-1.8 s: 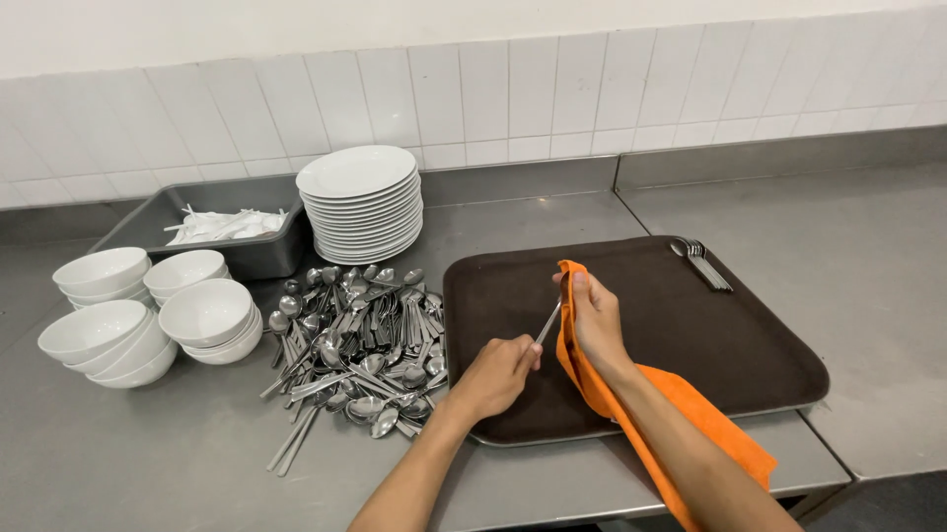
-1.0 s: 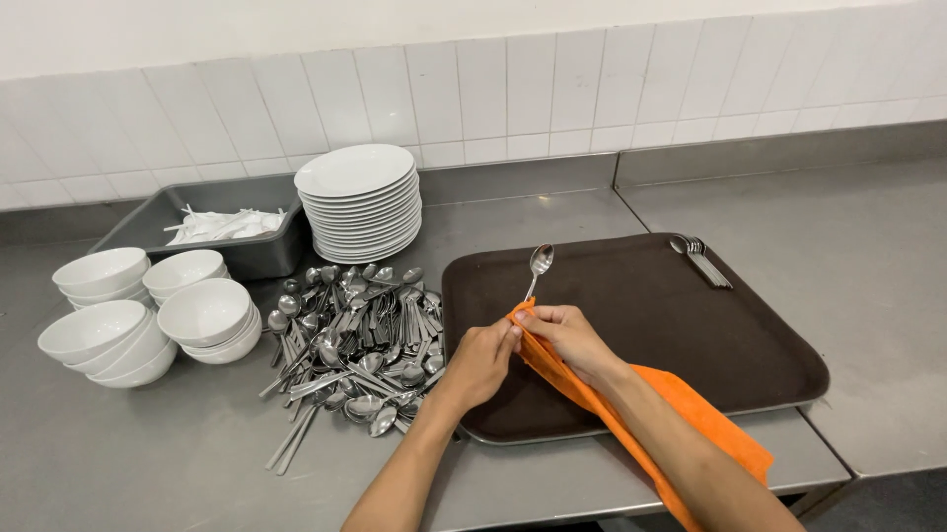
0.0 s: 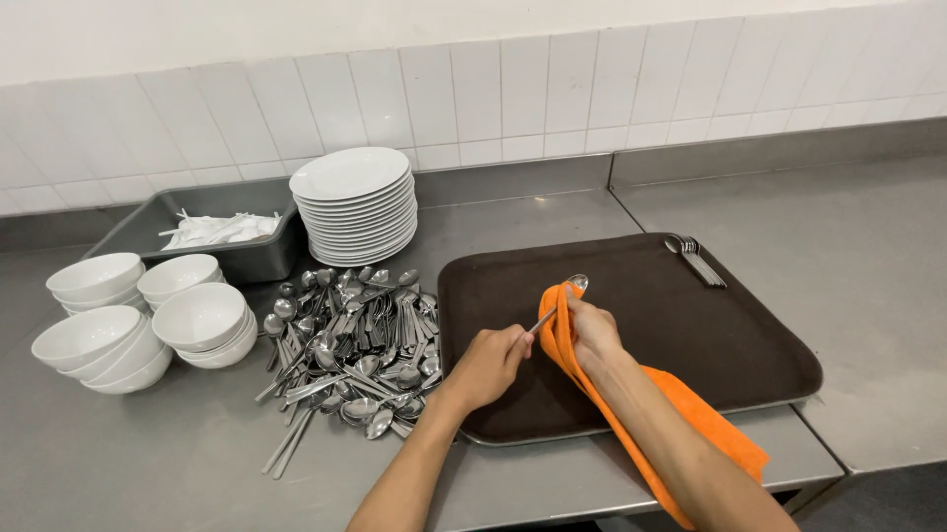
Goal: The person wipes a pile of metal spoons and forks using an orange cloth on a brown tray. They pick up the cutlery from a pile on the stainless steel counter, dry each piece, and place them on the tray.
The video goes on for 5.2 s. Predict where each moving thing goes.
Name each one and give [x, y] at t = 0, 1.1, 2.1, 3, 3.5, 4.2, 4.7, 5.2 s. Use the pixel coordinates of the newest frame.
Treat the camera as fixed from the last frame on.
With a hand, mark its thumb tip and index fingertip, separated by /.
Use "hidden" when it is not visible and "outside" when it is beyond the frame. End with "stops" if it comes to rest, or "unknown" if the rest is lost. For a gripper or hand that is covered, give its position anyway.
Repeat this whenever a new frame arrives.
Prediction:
orange cloth: [599, 396] [614, 394] [615, 396] [601, 401] [602, 402] [623, 397] stops
metal spoon: [547, 315] [527, 315] [517, 313] [539, 323] [539, 311] [528, 313] [525, 314] [520, 315]
left hand: [526, 337]/[525, 361] [503, 335]/[502, 358] [481, 322]/[480, 342] [523, 348]/[525, 374] [519, 339]/[521, 364] [500, 331]/[502, 352] [487, 318]/[491, 331] [481, 319]/[487, 333]
right hand: [565, 292]/[565, 306] [551, 297]/[553, 279] [545, 313]/[544, 305] [557, 285]/[534, 290] [542, 287]/[527, 301] [549, 304]/[554, 289] [549, 319]/[550, 304] [554, 307]/[546, 310]

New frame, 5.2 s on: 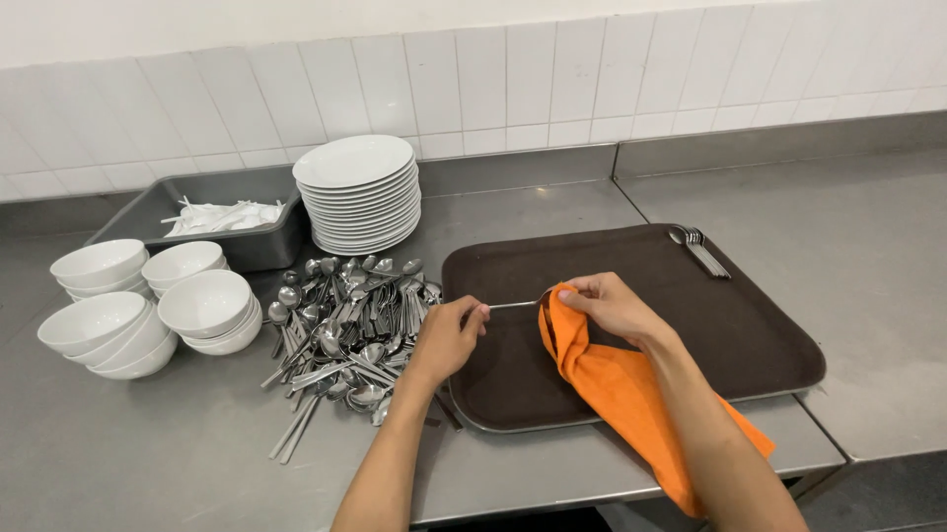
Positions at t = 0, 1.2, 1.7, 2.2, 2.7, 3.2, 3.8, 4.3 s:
orange cloth: [627, 390] [608, 394] [624, 387] [625, 381] [617, 393] stops
metal spoon: [522, 304] [549, 308] [525, 298] [534, 306] [545, 300] [534, 333] [535, 368] [535, 368]
left hand: [485, 308]/[490, 322] [530, 330]/[531, 352] [489, 305]/[494, 317] [510, 326]/[515, 344] [524, 326]/[526, 345] [512, 350]/[505, 366] [418, 326]/[413, 321] [435, 303]/[445, 289]
right hand: [557, 296]/[548, 299] [573, 280]/[566, 291] [555, 302]/[554, 283] [563, 271]/[574, 265] [559, 276]/[550, 292] [573, 273]/[578, 272] [562, 277]/[565, 273] [577, 269]/[567, 274]

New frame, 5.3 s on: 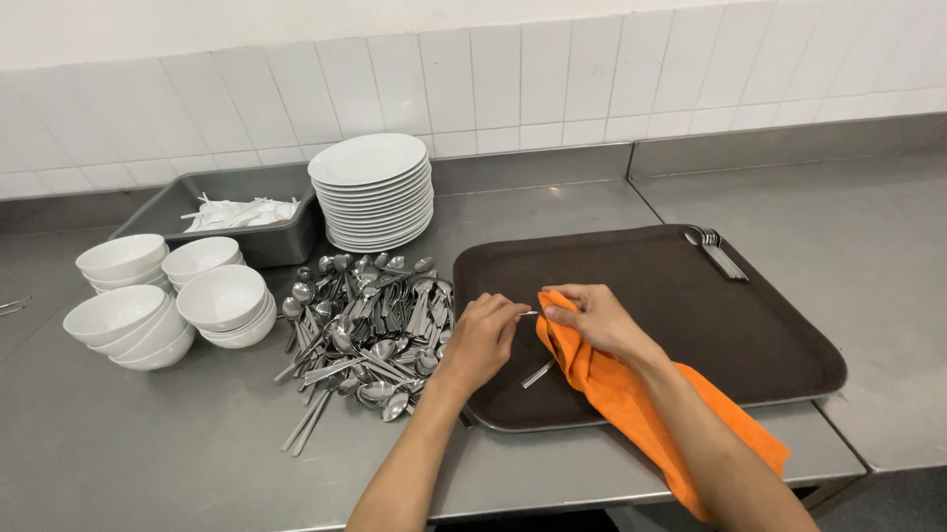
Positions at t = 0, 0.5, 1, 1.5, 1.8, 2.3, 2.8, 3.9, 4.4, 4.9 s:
metal spoon: [530, 312] [530, 310] [535, 314] [534, 311] [555, 315] [550, 282] [554, 311] [545, 319] [540, 348] [540, 348]
left hand: [515, 317]/[528, 313] [514, 316]/[527, 310] [514, 319]/[527, 313] [504, 319]/[517, 319] [526, 338]/[530, 361] [534, 321]/[530, 345] [534, 335]/[527, 359] [520, 344]/[516, 365] [520, 344]/[511, 351] [416, 313]/[409, 313]
right hand: [553, 315]/[548, 299] [551, 311]/[553, 317] [543, 312]/[555, 334] [556, 300]/[562, 316] [584, 270]/[579, 287] [527, 303]/[525, 315] [577, 276]/[578, 276] [566, 295]/[572, 262] [611, 253]/[609, 247] [575, 281]/[576, 274]

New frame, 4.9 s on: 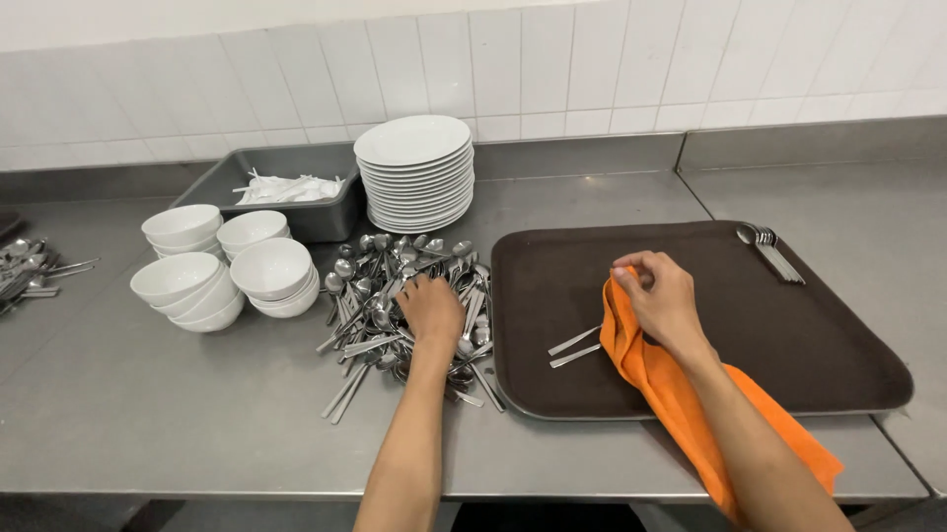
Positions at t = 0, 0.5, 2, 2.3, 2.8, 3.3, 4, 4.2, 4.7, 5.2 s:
metal spoon: hidden [561, 289] [576, 298] [591, 297] [590, 293] [563, 289] [564, 293] [564, 296] [592, 299] [593, 295]
left hand: [450, 295]/[444, 295] [529, 292]/[543, 288] [551, 317]/[557, 321] [576, 324]/[574, 337] [573, 311]/[568, 329] [530, 275]/[531, 294] [538, 281]/[537, 300] [535, 281]/[536, 300] [567, 324]/[568, 340] [572, 319]/[567, 336]
right hand: [617, 273]/[618, 266] [627, 258]/[628, 252] [613, 272]/[609, 261] [600, 276]/[597, 281] [619, 267]/[612, 275] [595, 300]/[600, 310] [595, 288]/[590, 294] [592, 307]/[593, 303] [622, 262]/[615, 278] [608, 267]/[601, 278]

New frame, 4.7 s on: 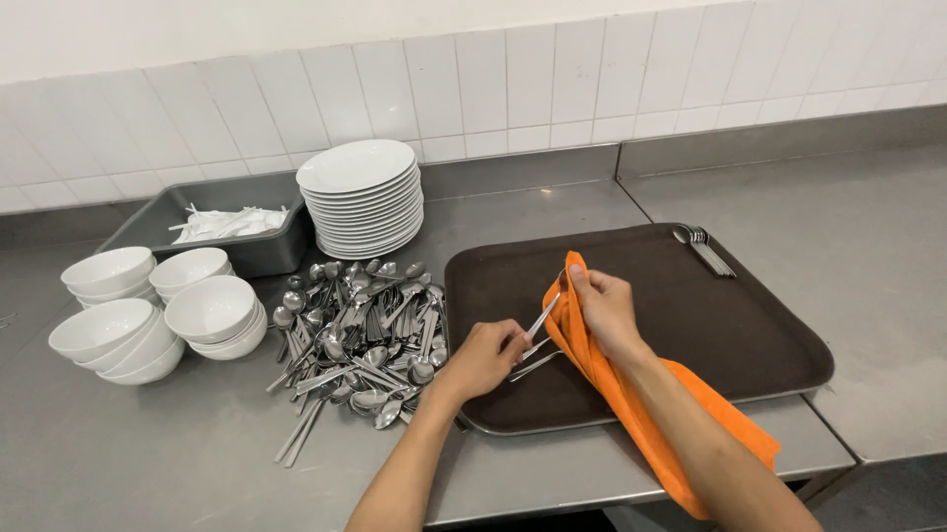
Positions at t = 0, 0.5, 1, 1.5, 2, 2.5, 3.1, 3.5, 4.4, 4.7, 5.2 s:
metal spoon: [546, 310] [546, 306] [514, 304] [535, 305] [531, 306] [527, 307] [528, 306] [538, 288] [523, 333] stops
left hand: [524, 337]/[527, 353] [528, 332]/[525, 350] [481, 294]/[483, 306] [510, 328]/[513, 336] [507, 327]/[510, 336] [494, 321]/[497, 328] [497, 322]/[501, 329] [523, 332]/[523, 347] [474, 321]/[465, 314] [426, 325]/[416, 328] [409, 325]/[408, 322]
right hand: [571, 272]/[566, 287] [559, 278]/[554, 288] [541, 321]/[549, 313] [561, 274]/[566, 276] [557, 275]/[554, 282] [550, 298]/[556, 286] [553, 298]/[562, 279] [518, 310]/[517, 318] [599, 261]/[602, 250] [576, 274]/[572, 265] [568, 277]/[565, 269]

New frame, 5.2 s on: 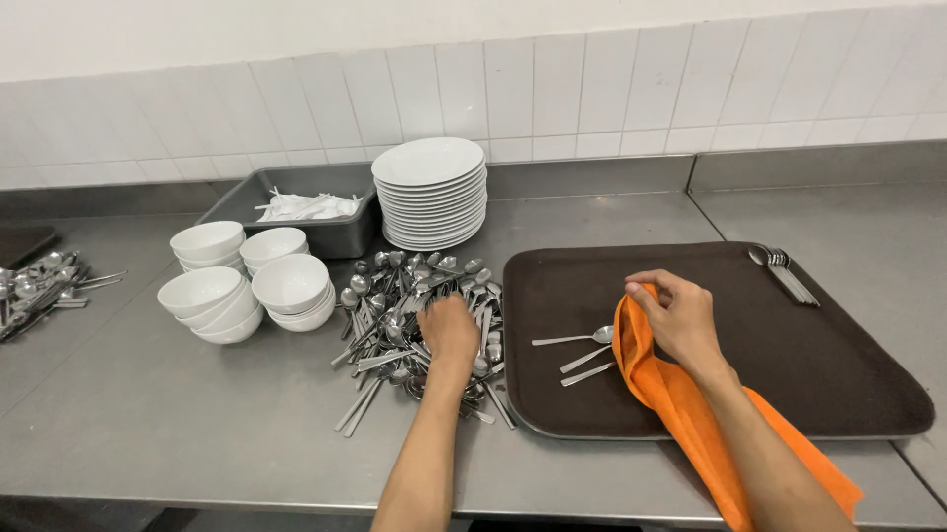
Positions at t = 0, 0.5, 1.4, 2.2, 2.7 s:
metal spoon: hidden [526, 280] [588, 322] stops
left hand: [464, 317]/[463, 315] [506, 298]/[511, 299] [563, 326]/[571, 332] stops
right hand: [632, 286]/[629, 277] [624, 298]/[622, 288] [610, 310]/[607, 315] [604, 319]/[607, 301] [605, 324]/[605, 321]

